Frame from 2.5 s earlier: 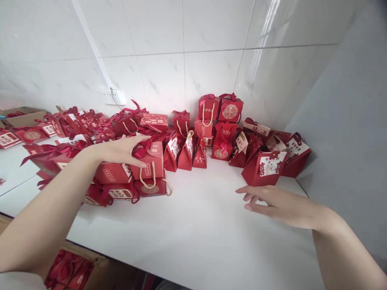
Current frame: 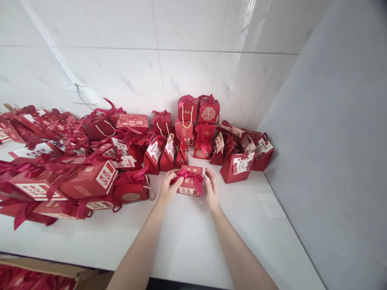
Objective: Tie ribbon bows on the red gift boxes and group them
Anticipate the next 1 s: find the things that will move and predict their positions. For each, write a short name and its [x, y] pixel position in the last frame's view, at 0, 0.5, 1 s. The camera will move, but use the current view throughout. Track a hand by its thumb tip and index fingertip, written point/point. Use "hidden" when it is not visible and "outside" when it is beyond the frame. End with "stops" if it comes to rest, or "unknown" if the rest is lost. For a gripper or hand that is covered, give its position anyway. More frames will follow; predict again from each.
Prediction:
red gift box with ribbon bow and gold rope handle: [190, 180] [191, 179] [189, 189]
right hand: [208, 177]/[207, 169] [202, 186]/[205, 169] [188, 204]/[201, 174]

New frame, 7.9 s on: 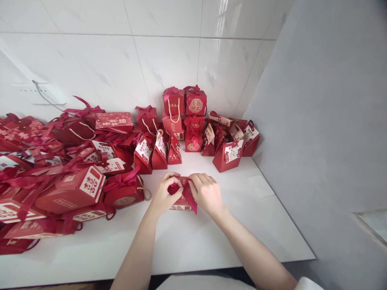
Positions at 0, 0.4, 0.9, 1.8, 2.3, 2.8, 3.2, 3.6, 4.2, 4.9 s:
red gift box with ribbon bow and gold rope handle: [183, 194] [183, 195] [179, 195] [179, 198] [178, 197] [180, 196] [179, 200] [183, 193] [187, 193] [191, 193]
left hand: [180, 188]/[180, 188] [180, 190]/[181, 190] [165, 183]/[162, 179] [176, 208]/[170, 222] [165, 199]/[159, 201] [168, 188]/[164, 187] [167, 186]/[169, 182] [174, 176]/[176, 179] [173, 180]/[176, 178] [190, 188]/[189, 189]
right hand: [193, 180]/[189, 182] [194, 181]/[189, 178] [196, 183]/[194, 170] [181, 211]/[179, 187] [183, 214]/[177, 206] [191, 187]/[189, 176] [188, 184]/[182, 178] [189, 177]/[190, 170] [194, 177]/[193, 173] [193, 177]/[194, 174]

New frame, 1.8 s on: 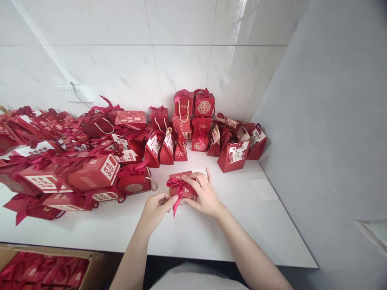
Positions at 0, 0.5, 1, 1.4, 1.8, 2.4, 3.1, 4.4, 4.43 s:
red gift box with ribbon bow and gold rope handle: [181, 188] [181, 187] [183, 188] [182, 191] [185, 185] [189, 185] [193, 186] [199, 184] [198, 184]
left hand: [178, 195]/[172, 207] [169, 187]/[164, 189] [172, 178]/[169, 177] [172, 176]/[173, 174] [179, 168]/[181, 172] [178, 172]/[181, 171] [192, 181]/[191, 181] [193, 184]/[187, 188] [193, 184]/[187, 190]
right hand: [182, 199]/[182, 177] [184, 202]/[179, 194] [194, 179]/[193, 169] [191, 177]/[186, 171] [192, 170]/[194, 165] [197, 170]/[197, 167] [196, 170]/[198, 168] [206, 168]/[205, 164] [206, 168]/[205, 164]

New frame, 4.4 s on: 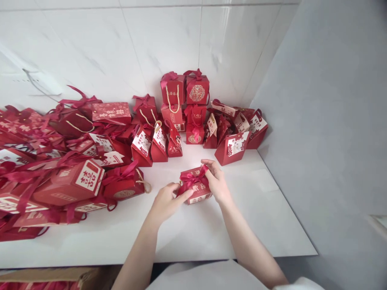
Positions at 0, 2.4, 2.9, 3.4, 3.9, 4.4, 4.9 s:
red gift box with ribbon bow and gold rope handle: [196, 185] [191, 162] [191, 160] [190, 162] [190, 162] [190, 158] [194, 161]
left hand: [189, 187]/[184, 193] [179, 165]/[181, 158] [178, 163]/[178, 156] [178, 163]/[188, 160] [178, 162]/[190, 161] [191, 172]/[176, 153] [180, 164]/[188, 160]
right hand: [203, 167]/[201, 163] [202, 165]/[199, 155] unknown

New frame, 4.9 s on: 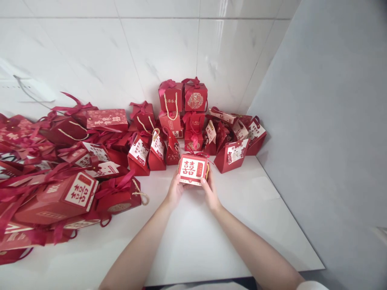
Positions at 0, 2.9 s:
red gift box with ribbon bow and gold rope handle: [193, 170] [190, 177]
left hand: [180, 173]/[187, 168] [175, 171]/[179, 165]

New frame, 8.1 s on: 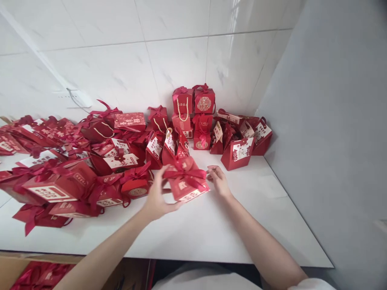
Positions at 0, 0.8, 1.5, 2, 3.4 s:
red gift box with ribbon bow and white label: [186, 180] [197, 188] [199, 193] [198, 196] [190, 190]
left hand: [181, 202]/[167, 165] [183, 182]/[188, 170] [190, 185]/[191, 186] [190, 186]/[188, 186] [180, 177]/[179, 177]
right hand: [209, 169]/[209, 169] [210, 184]/[206, 172] [207, 180]/[203, 178] [206, 182]/[203, 179] [203, 182]/[200, 183]

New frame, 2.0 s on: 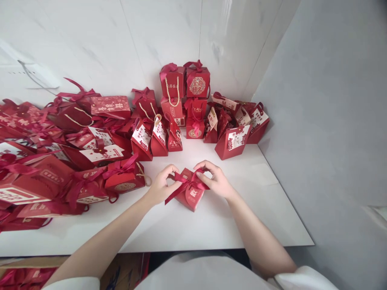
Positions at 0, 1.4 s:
red gift box with ribbon bow and white label: [190, 189] [182, 183]
left hand: [182, 180]/[179, 179] [170, 170]/[170, 170]

